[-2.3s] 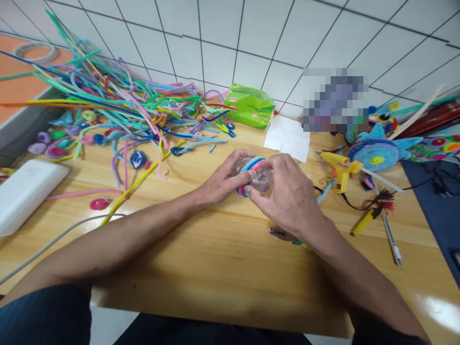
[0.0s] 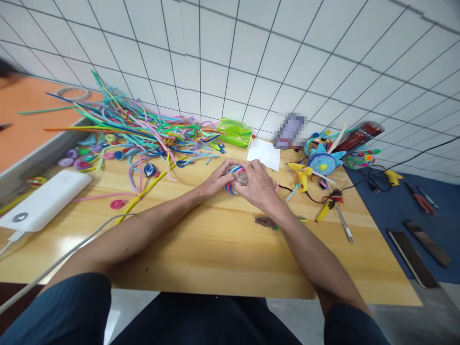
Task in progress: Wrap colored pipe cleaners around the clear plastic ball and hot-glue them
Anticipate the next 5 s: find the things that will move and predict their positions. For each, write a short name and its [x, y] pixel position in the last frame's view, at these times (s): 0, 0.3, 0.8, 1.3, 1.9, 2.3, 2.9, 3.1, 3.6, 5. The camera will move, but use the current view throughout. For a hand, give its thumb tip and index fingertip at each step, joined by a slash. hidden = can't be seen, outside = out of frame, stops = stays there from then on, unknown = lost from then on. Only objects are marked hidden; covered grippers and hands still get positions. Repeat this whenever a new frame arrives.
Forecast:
clear plastic ball with blue and pink stripes: [236, 179] [237, 180] [253, 174] [266, 170] [235, 176] stops
left hand: [239, 174]/[239, 166] [241, 176]/[241, 166] [246, 155]/[252, 159] [256, 148]/[261, 153] [240, 176]/[239, 164] [239, 175]/[238, 165] [238, 175]/[239, 165] [238, 174]/[240, 165] [237, 173]/[239, 165] [239, 180]/[240, 165]
right hand: [237, 181]/[236, 167] [242, 182]/[246, 168] [225, 234]/[227, 232] [219, 201]/[221, 196] [247, 185]/[247, 176] [239, 191]/[241, 174] [238, 193]/[238, 172] [236, 193]/[238, 171] [238, 191]/[241, 167] [238, 190]/[243, 167]

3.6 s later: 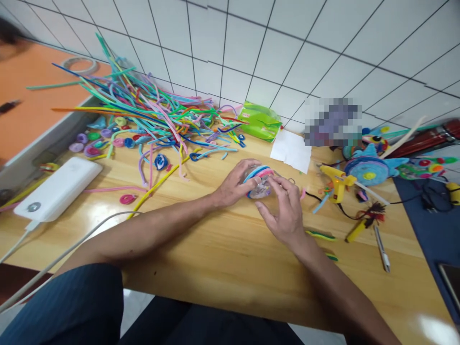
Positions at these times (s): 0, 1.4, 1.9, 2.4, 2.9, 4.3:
purple pipe cleaner: hidden hidden hidden hidden [210, 101] [251, 136]
left hand: [260, 179]/[262, 165] [262, 187]/[264, 166] [257, 168]/[259, 157] [249, 162]/[259, 159] [253, 162]/[260, 162] [215, 114]/[233, 130]
right hand: [258, 199]/[268, 175] [259, 199]/[270, 174] [289, 151]/[285, 170] [210, 128]/[212, 129] [218, 102]/[215, 100] [284, 149]/[281, 153]

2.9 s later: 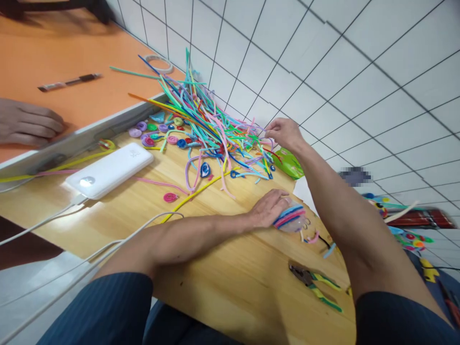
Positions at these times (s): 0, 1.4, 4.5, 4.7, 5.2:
purple pipe cleaner: [260, 132] [302, 179] [289, 213] [289, 214] [284, 214]
bunch of multicolored pipe cleaners: [212, 125] [212, 125] [227, 130] stops
left hand: [290, 197]/[291, 198] [270, 148]/[277, 164] [224, 124]/[225, 120] [234, 122]/[234, 112] [231, 128]/[232, 121]
right hand: [267, 135]/[264, 132] [330, 199]/[324, 200] [325, 247]/[323, 243] [324, 247]/[321, 244] [319, 244]/[315, 243]

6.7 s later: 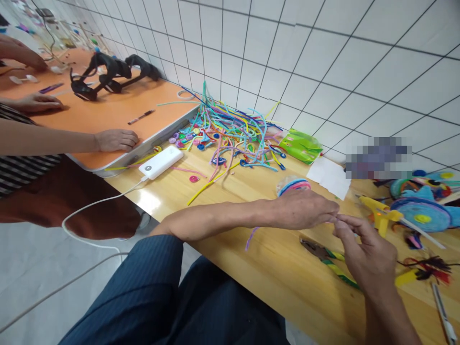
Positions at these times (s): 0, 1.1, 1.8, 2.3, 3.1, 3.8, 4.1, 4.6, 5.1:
purple pipe cleaner: [252, 236] [272, 225] [300, 219] [307, 226] [305, 227] [297, 236] [326, 228] [337, 231] [332, 212]
right hand: [334, 221]/[332, 219] [330, 216]/[324, 221] [342, 203]/[320, 209] [348, 200]/[321, 204] [360, 201]/[332, 211] [363, 197]/[338, 210] [369, 197]/[345, 211] [381, 193]/[357, 206] [344, 201]/[323, 212]

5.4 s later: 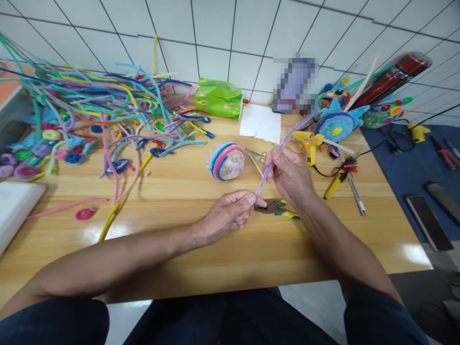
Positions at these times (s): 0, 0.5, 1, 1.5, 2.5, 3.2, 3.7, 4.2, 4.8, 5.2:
purple pipe cleaner: [270, 167] [251, 148] [268, 149] [274, 155] [278, 160] [276, 160] [294, 179] [311, 178] [304, 186] [298, 165]
left hand: [260, 193]/[263, 208] [260, 189]/[259, 201] [255, 187]/[254, 199] [260, 194]/[264, 208] [261, 204]/[254, 221] [264, 215]/[253, 233] [266, 240]/[244, 246] [270, 243]/[242, 245] [267, 253]/[246, 259] [267, 226]/[244, 238]
right hand: [270, 146]/[264, 166] [257, 162]/[255, 179] [257, 162]/[248, 180] [266, 153]/[257, 172] [281, 140]/[276, 160] [279, 140]/[272, 158] [321, 114]/[312, 131] [361, 104]/[354, 125] [344, 115]/[343, 131] [324, 111]/[296, 127]

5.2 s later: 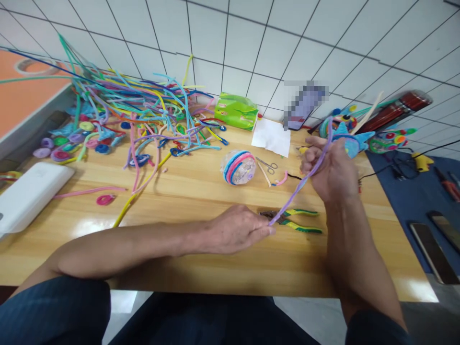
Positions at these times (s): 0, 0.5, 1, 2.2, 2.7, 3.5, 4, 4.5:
purple pipe cleaner: [308, 177] [273, 144] [281, 150] [274, 150] stops
yellow hot glue gun: [305, 150] [305, 150] [305, 150] [317, 159] [329, 151] [294, 156] [292, 157] [291, 158]
left hand: [274, 232]/[252, 241] [276, 211]/[261, 227] [268, 196]/[251, 201] [247, 176]/[241, 147] [243, 169]/[243, 150] [242, 168]/[245, 150] stops
right hand: [335, 133]/[307, 144] [260, 194]/[264, 198] [260, 184]/[269, 187] [309, 173]/[318, 173] [316, 159]/[317, 159] [279, 162]/[284, 155] [278, 163]/[283, 155] [278, 163]/[280, 156]

